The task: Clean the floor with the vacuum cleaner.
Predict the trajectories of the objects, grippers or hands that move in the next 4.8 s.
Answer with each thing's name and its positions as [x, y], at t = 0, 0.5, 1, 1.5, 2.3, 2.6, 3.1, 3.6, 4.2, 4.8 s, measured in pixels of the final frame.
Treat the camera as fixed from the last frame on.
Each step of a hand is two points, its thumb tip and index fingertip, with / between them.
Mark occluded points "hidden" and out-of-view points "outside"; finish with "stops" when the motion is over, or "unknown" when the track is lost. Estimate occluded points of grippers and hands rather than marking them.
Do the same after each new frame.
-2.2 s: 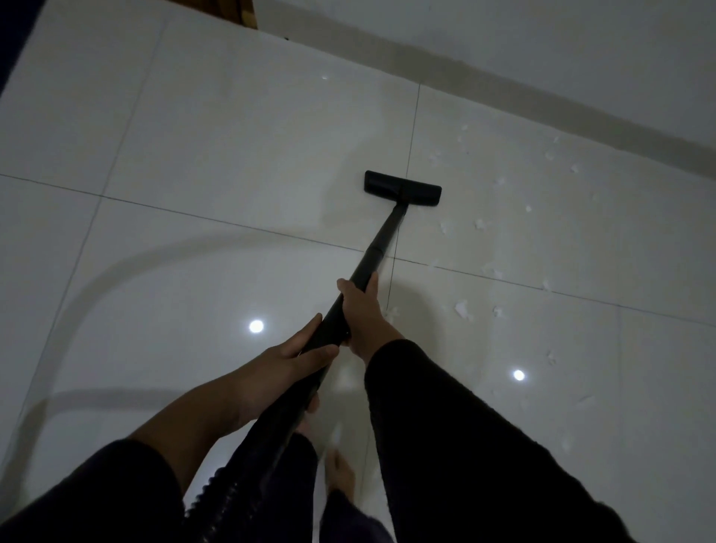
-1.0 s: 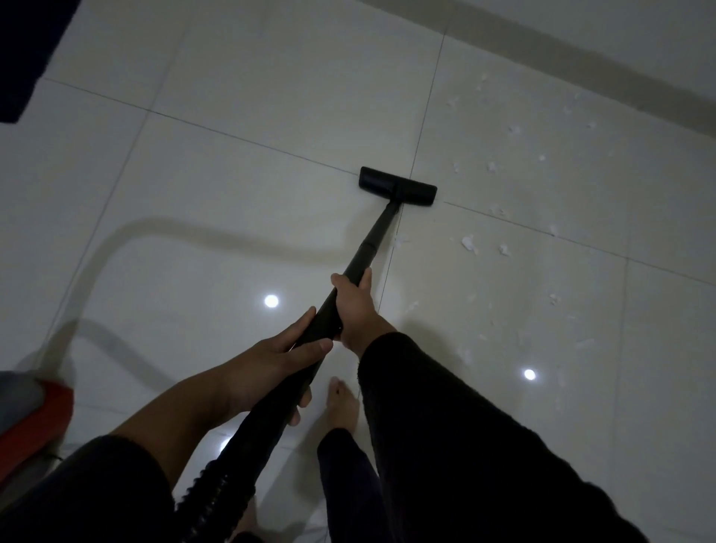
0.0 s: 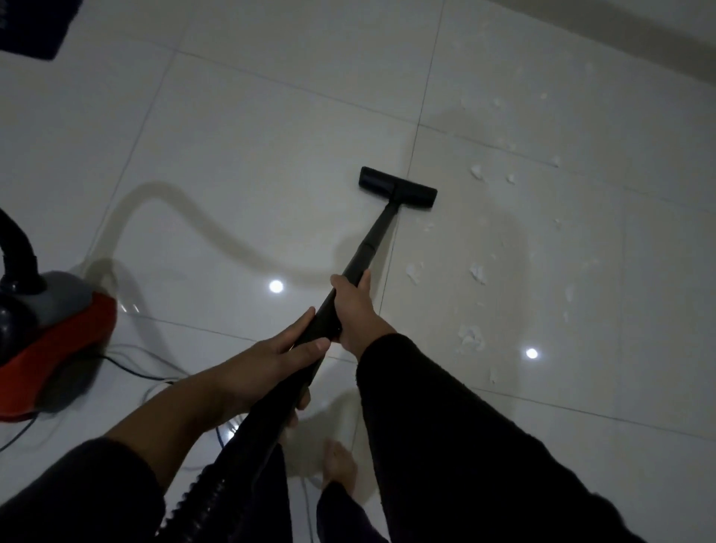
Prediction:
black vacuum wand with floor nozzle and hose: [354, 273] [360, 324] [331, 402] [244, 521] outside outside outside outside [437, 439] [483, 337]
left hand: [333, 341]/[323, 298] [342, 409]/[330, 355] [286, 524]/[294, 437] outside outside outside outside outside outside/[415, 482] [497, 415]/[465, 373]
right hand: [330, 281]/[363, 267] [335, 328]/[367, 309] [310, 393]/[350, 374] [229, 493]/[285, 469] outside outside outside [407, 530]/[438, 496] [413, 434]/[439, 410] [457, 342]/[476, 322]

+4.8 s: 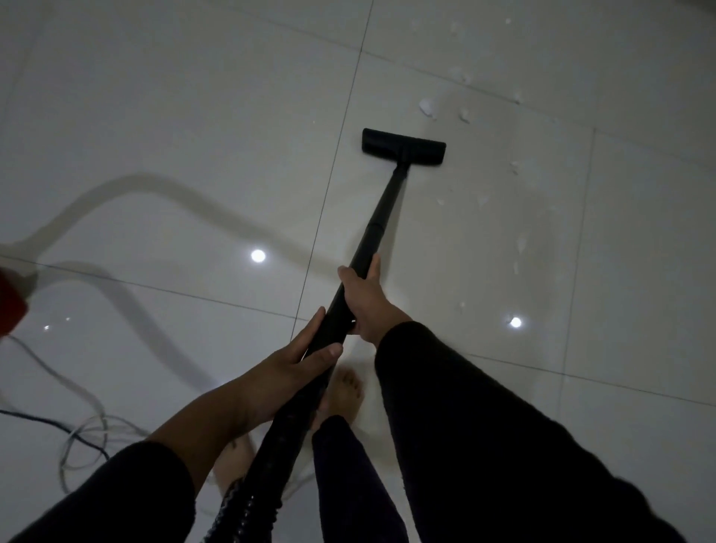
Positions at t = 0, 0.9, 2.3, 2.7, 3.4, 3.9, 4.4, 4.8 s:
black vacuum wand with floor nozzle and hose: [361, 263] [370, 100] outside outside outside outside outside outside
left hand: [342, 343]/[327, 301] [355, 129]/[341, 117] outside outside outside outside outside outside
right hand: [340, 272]/[374, 254] [350, 118]/[382, 117] outside outside outside outside outside outside

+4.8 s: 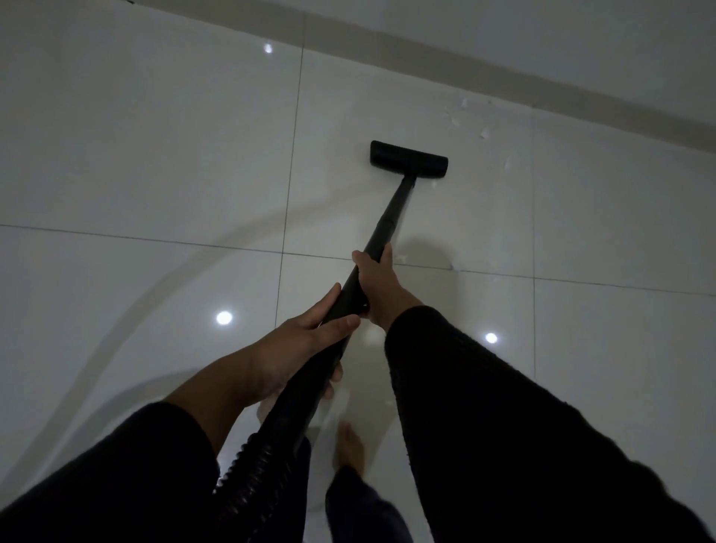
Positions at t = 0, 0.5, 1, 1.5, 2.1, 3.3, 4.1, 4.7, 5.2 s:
black vacuum wand with floor nozzle and hose: [375, 250] [409, 328] [421, 377] [408, 441] outside outside outside outside outside
left hand: [360, 318]/[344, 276] [409, 422]/[384, 363] [430, 487]/[399, 419] outside/[384, 489] outside outside outside outside outside
right hand: [353, 256]/[384, 243] [383, 327]/[410, 306] [392, 372]/[417, 343] [380, 428]/[408, 393] outside/[382, 505] outside outside outside outside

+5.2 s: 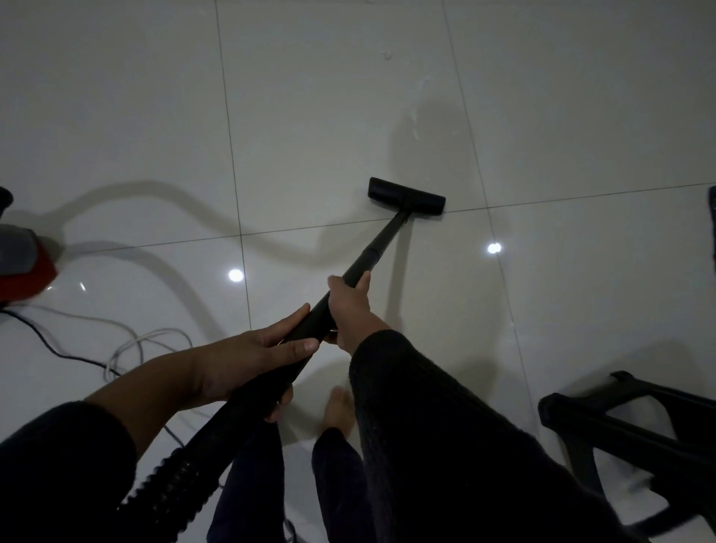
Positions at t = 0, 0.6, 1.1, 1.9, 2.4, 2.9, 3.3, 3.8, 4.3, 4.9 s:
black vacuum wand with floor nozzle and hose: [352, 277] [379, 282] [379, 191] [380, 47] outside outside outside outside outside outside
left hand: [322, 350]/[316, 295] [365, 345]/[352, 306] [369, 220]/[358, 206] [382, 32]/[365, 54] outside outside outside outside outside outside
right hand: [330, 283]/[364, 271] [358, 290]/[386, 276] [365, 205]/[392, 199] [368, 70]/[391, 70] [350, 12]/[372, 16] outside outside outside outside outside

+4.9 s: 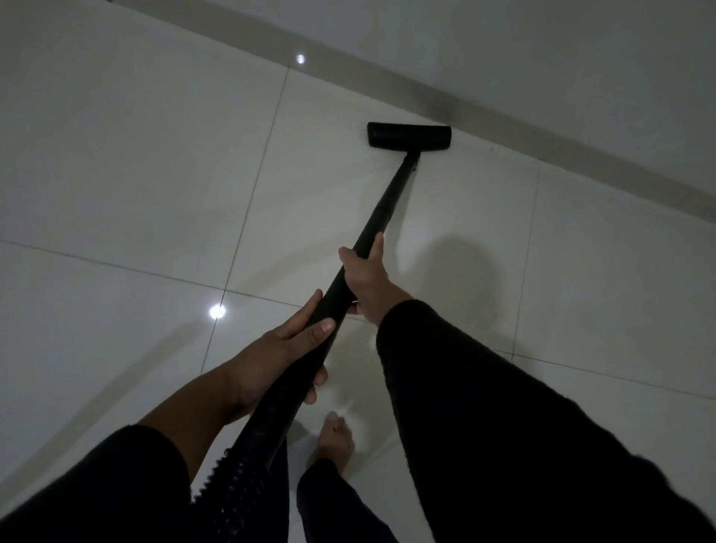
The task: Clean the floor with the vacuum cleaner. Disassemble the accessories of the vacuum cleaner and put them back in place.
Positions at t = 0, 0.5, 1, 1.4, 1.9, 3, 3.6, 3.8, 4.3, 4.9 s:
black vacuum wand with floor nozzle and hose: [362, 249] [288, 395] outside outside outside outside outside outside outside outside
left hand: [334, 324]/[323, 284] outside/[243, 456] outside outside outside outside outside outside outside outside
right hand: [339, 253]/[376, 234] [275, 389]/[318, 351] outside outside outside outside outside outside outside outside

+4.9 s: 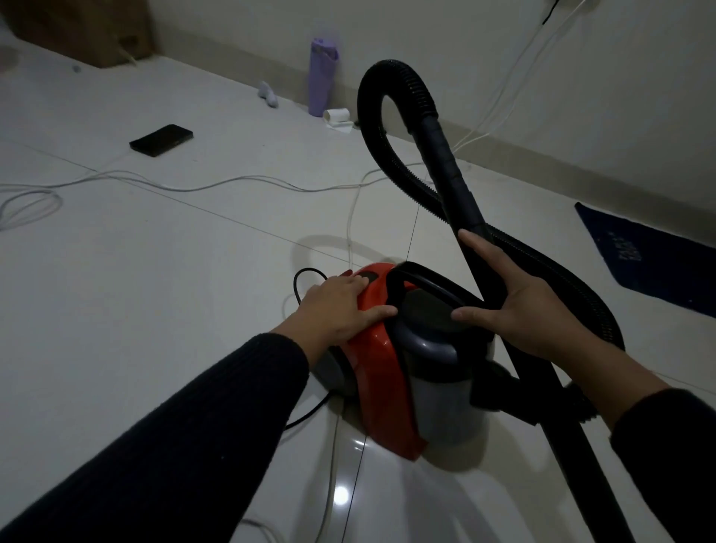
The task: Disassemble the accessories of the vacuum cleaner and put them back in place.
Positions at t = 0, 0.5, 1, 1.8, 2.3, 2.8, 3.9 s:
black vacuum wand with floor nozzle and hose: [502, 308] [512, 321] [535, 313] outside outside outside [659, 157]
red and grey canister vacuum body: [405, 356] [400, 357] [412, 354] [668, 285] [676, 194] [660, 180] [584, 219]
left hand: [396, 303]/[368, 280] [423, 265]/[404, 246] [453, 276]/[430, 254] outside outside outside/[681, 95] [637, 175]/[604, 184]
right hand: [452, 316]/[461, 230] [454, 317]/[466, 234] [479, 314]/[488, 227] outside outside outside [654, 173]/[645, 143]

